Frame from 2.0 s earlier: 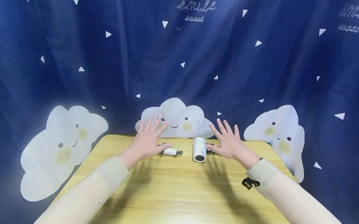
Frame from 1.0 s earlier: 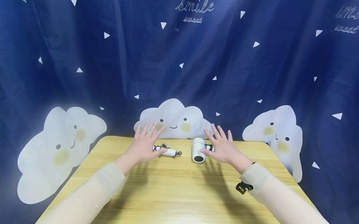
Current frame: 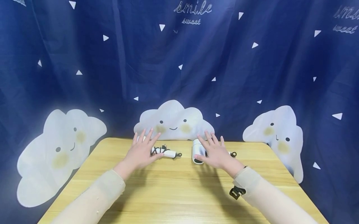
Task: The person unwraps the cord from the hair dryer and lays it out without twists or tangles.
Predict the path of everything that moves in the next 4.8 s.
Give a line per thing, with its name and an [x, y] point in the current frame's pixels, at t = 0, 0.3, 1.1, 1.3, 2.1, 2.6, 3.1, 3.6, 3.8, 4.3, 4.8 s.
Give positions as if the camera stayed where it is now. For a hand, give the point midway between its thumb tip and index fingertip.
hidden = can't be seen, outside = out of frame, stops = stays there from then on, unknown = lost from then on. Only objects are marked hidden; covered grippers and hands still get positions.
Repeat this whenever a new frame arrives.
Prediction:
white hair dryer with copper rim and black cord: [157, 151] [157, 151] [157, 151] [157, 151] [157, 151] [157, 151] [157, 151] [157, 151] [157, 151] [157, 151] [149, 146]
left hand: [160, 144] [160, 145] [156, 146] [155, 147] [152, 149] unknown

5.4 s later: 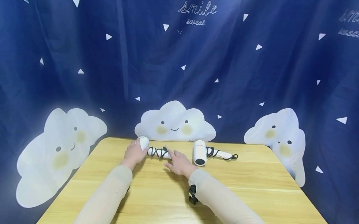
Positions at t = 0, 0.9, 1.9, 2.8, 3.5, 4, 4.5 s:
white hair dryer with copper rim and black cord: [155, 152] [155, 156] [155, 159] [156, 161] [158, 160] [160, 159] [163, 158]
left hand: [141, 143] [141, 148] [140, 154] [143, 158] [144, 158] [145, 156] [148, 155]
right hand: [165, 157] [165, 157] [164, 161] [167, 164] [169, 162] [171, 161] [173, 159]

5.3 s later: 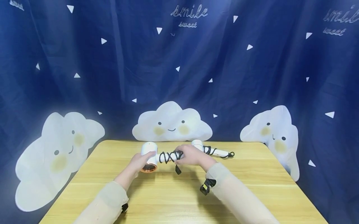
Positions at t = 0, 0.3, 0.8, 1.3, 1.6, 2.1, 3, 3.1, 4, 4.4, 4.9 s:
right hand: [174, 157] [174, 156] [174, 155] [174, 154] [175, 152] [176, 154] [177, 157] [179, 158] [175, 154] [175, 153] [181, 154]

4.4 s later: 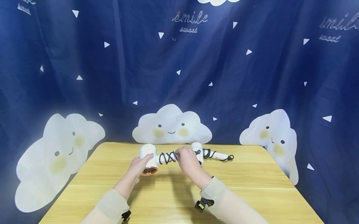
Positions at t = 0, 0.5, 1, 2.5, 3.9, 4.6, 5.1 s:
white hair dryer with copper rim and black cord: [163, 159] [164, 160] [165, 161] [168, 165] [165, 161] [162, 160] [161, 161]
right hand: [175, 155] [181, 156] [179, 156] [188, 157] [193, 164] [192, 167] [193, 168]

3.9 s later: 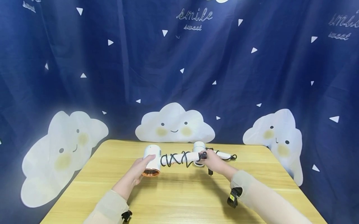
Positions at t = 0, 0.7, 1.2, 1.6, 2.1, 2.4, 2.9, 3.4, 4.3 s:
right hand: [196, 163] [194, 166] [196, 167] [196, 166] [198, 156] [199, 150] [198, 143] [199, 141] [200, 148]

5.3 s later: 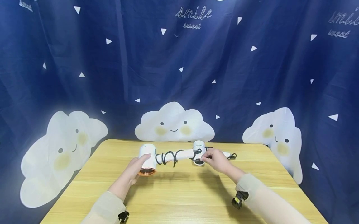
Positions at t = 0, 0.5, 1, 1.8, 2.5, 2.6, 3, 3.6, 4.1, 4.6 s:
right hand: [201, 161] [202, 166] [202, 168] [202, 163] [199, 148] [198, 146] [199, 140] [200, 139] [202, 142] [203, 149]

